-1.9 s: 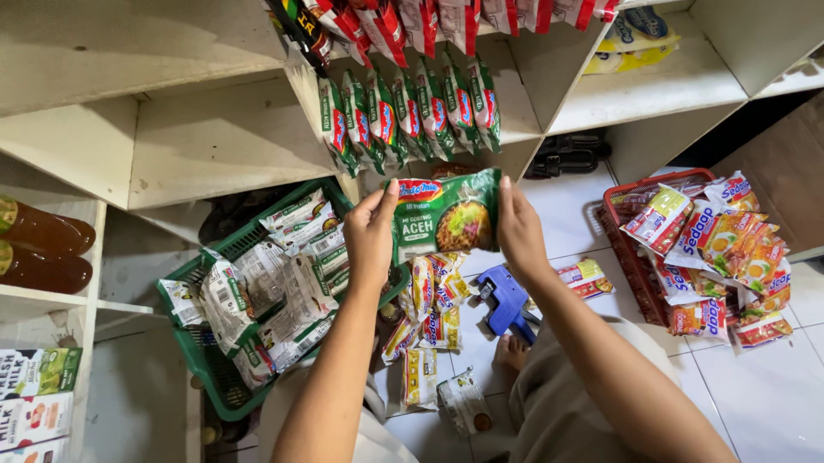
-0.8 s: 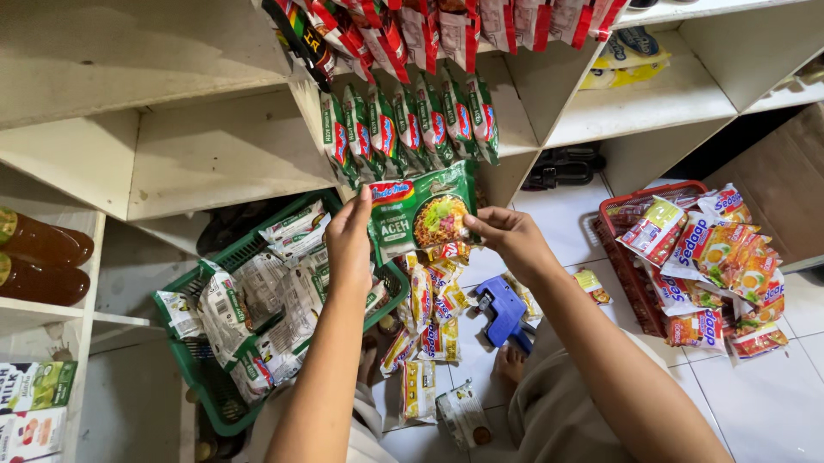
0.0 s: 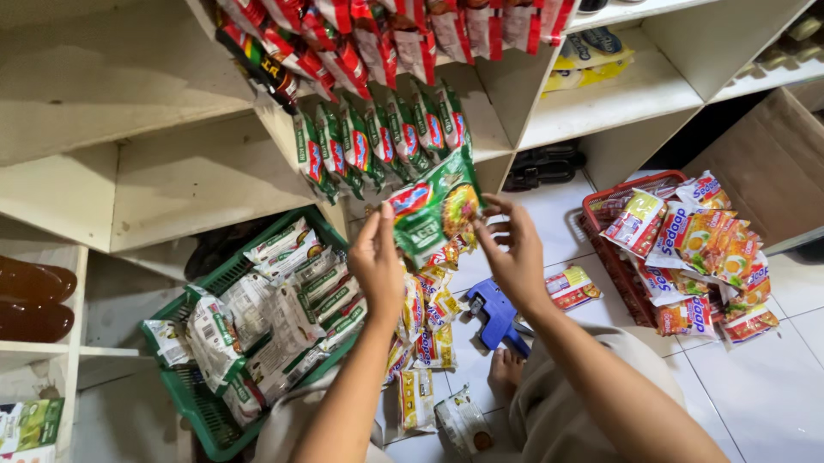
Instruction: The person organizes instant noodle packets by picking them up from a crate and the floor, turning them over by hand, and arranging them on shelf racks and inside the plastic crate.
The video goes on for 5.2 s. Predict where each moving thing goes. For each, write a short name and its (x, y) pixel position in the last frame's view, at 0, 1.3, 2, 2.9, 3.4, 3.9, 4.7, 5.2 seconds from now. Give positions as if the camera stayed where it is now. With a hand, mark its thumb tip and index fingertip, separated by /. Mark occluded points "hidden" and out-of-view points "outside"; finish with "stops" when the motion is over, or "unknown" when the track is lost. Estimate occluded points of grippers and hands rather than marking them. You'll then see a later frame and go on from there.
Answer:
green Indomie Aceh noodle packet: (435, 208) (475, 127) stops
green Indomie Aceh noodle packet: (291, 319) (291, 319) (291, 319) (289, 302) (294, 288) (357, 263) (447, 213) (441, 220)
left hand: (385, 208)/(401, 227) (471, 171)/(465, 130) (383, 201)/(371, 159) (279, 302)/(269, 287) (282, 274)/(264, 277) (331, 244)/(330, 234) (403, 224)/(379, 182) (439, 288)/(423, 206)
right hand: (472, 225)/(483, 195) (487, 155)/(496, 129) (391, 202)/(389, 163) (282, 303)/(296, 277) (302, 265)/(306, 252) (383, 235)/(371, 241) (484, 194)/(463, 195) (476, 200)/(457, 202)

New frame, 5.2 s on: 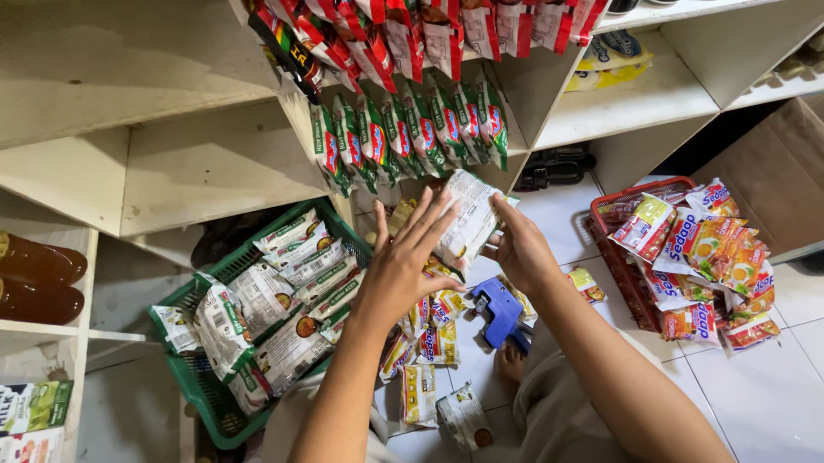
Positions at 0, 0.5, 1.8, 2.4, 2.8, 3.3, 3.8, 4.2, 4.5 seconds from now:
green Indomie Aceh noodle packet: (466, 219) (437, 217) (443, 228) (447, 226) (445, 231) (446, 232) (451, 208) (449, 213) (443, 233)
left hand: (460, 288)/(452, 204) (423, 221)/(412, 219) (429, 226)/(383, 185) (392, 212)/(375, 193) (393, 210)/(399, 209) (387, 209)/(397, 207) (408, 227)/(410, 226) (403, 225)/(405, 230) (399, 217)/(405, 213)
right hand: (502, 200)/(481, 201) (508, 193)/(494, 194) (491, 202)/(463, 212) (500, 200)/(469, 206) (495, 203)/(467, 205) (500, 196)/(469, 202) (513, 197)/(481, 202) (501, 204)/(475, 208) (492, 216)/(466, 222)

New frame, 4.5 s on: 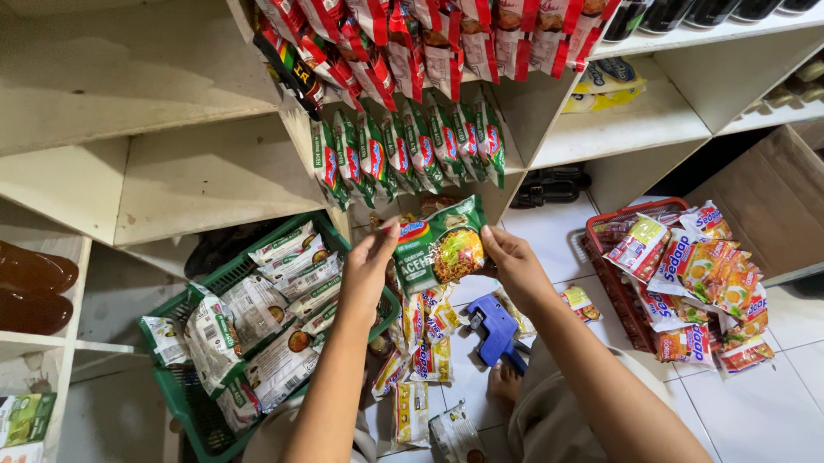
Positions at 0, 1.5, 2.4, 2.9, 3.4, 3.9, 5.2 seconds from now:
green Indomie Aceh noodle packet: (438, 246) (526, 148) (513, 132) stops
green Indomie Aceh noodle packet: hidden (341, 309) (341, 309) (341, 309) (330, 311) (320, 312) (386, 264)
left hand: (394, 229)/(400, 226) (548, 198)/(547, 178) (513, 194)/(500, 148) (497, 210)/(491, 152) (352, 257)/(341, 205) (303, 319)/(285, 294) (342, 250)/(353, 246)
right hand: (486, 229)/(460, 235) (534, 191)/(556, 152) (526, 162)/(542, 140) (514, 170)/(537, 136) (384, 242)/(382, 192) (322, 297)/(306, 260) (421, 282)/(418, 257)

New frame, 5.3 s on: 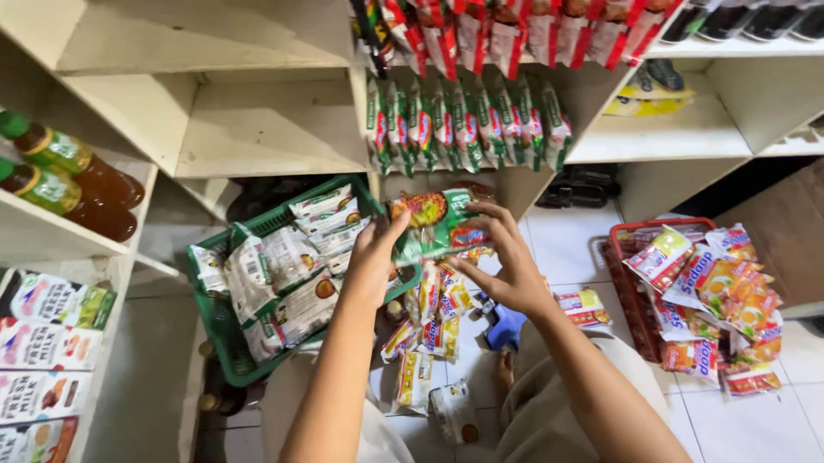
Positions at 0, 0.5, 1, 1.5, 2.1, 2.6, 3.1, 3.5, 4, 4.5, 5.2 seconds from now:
green Indomie Aceh noodle packet: (435, 226) (469, 215) (448, 221) (445, 218) (441, 220) (441, 223) (450, 219) (428, 210) (418, 204) (409, 181) (444, 195)
left hand: (404, 218)/(409, 214) (445, 226)/(440, 209) (423, 215)/(424, 197) (415, 196)/(410, 174) (392, 181)/(394, 186) (405, 182)/(409, 182) (375, 182)/(382, 184) (424, 213)/(419, 213) (403, 219)/(391, 202) (393, 203)/(382, 179) (429, 221)/(420, 206)
right hand: (455, 258)/(464, 227) (449, 252)/(442, 211) (491, 204)/(474, 197) (493, 203)/(472, 209) (489, 205)/(468, 210) (490, 205)/(471, 213) (501, 211)/(483, 217) (467, 222)/(455, 233) (440, 216)/(442, 217) (432, 192)/(430, 190) (472, 208)/(469, 204)

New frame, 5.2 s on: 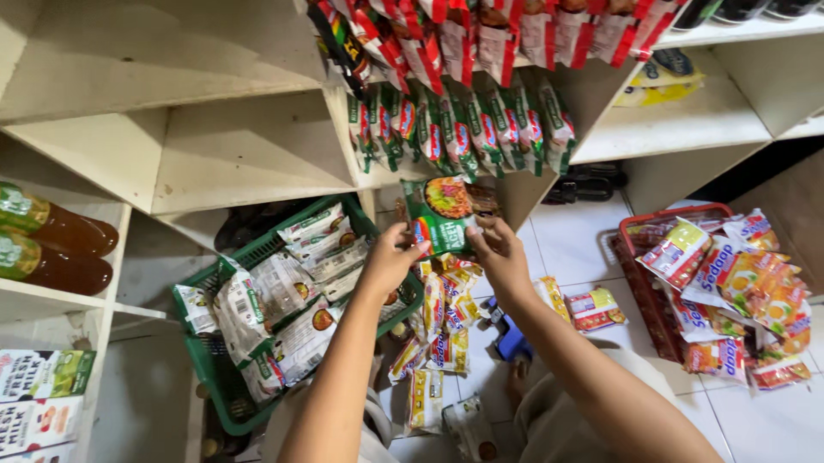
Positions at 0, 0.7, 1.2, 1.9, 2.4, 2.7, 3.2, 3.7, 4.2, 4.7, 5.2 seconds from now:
green Indomie Aceh noodle packet: (440, 215) (468, 181) (515, 205) (536, 166) (515, 176) (474, 180) (468, 165) (406, 195) (392, 159) (408, 170) (448, 148)
left hand: (426, 245)/(415, 228) (456, 208)/(436, 190) (509, 231)/(492, 220) (521, 196)/(505, 178) (502, 195)/(489, 186) (458, 196)/(448, 194) (448, 195)/(445, 180) (393, 227)/(388, 227) (384, 200)/(370, 179) (398, 204)/(392, 200) (447, 193)/(430, 177)
right hand: (471, 231)/(468, 225) (497, 197)/(495, 186) (550, 217)/(544, 208) (564, 180)/(564, 166) (538, 200)/(543, 181) (500, 203)/(499, 185) (490, 188)/(493, 170) (438, 214)/(438, 194) (420, 183)/(425, 164) (440, 190)/(438, 173) (472, 179)/(480, 159)

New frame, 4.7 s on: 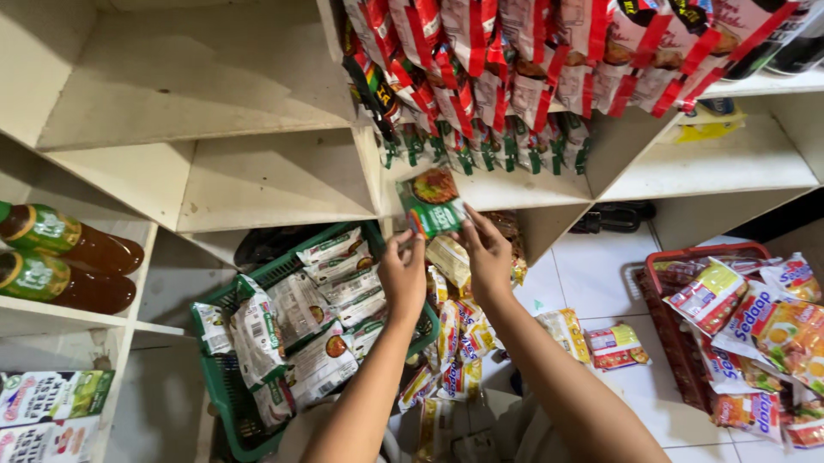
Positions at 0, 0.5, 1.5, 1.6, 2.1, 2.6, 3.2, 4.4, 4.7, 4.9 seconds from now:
green Indomie Aceh noodle packet: (433, 202) (474, 181) (551, 202) (564, 194) (563, 175) (537, 210) (486, 290) (483, 277) (477, 288) (471, 293)
left hand: (421, 237)/(414, 231) (470, 227)/(453, 208) (534, 251)/(528, 231) (542, 247)/(535, 218) (550, 230)/(547, 196) (504, 237)/(501, 217) (453, 295)/(447, 274) (461, 274)/(450, 246) (453, 262)/(449, 244) (447, 254)/(439, 260)
right hand: (464, 224)/(462, 206) (497, 214)/(505, 193) (573, 238)/(583, 226) (580, 237)/(590, 225) (581, 219)/(592, 199) (560, 225)/(590, 217) (537, 288)/(539, 263) (546, 247)/(528, 230) (490, 286)/(483, 268) (487, 282)/(477, 273)

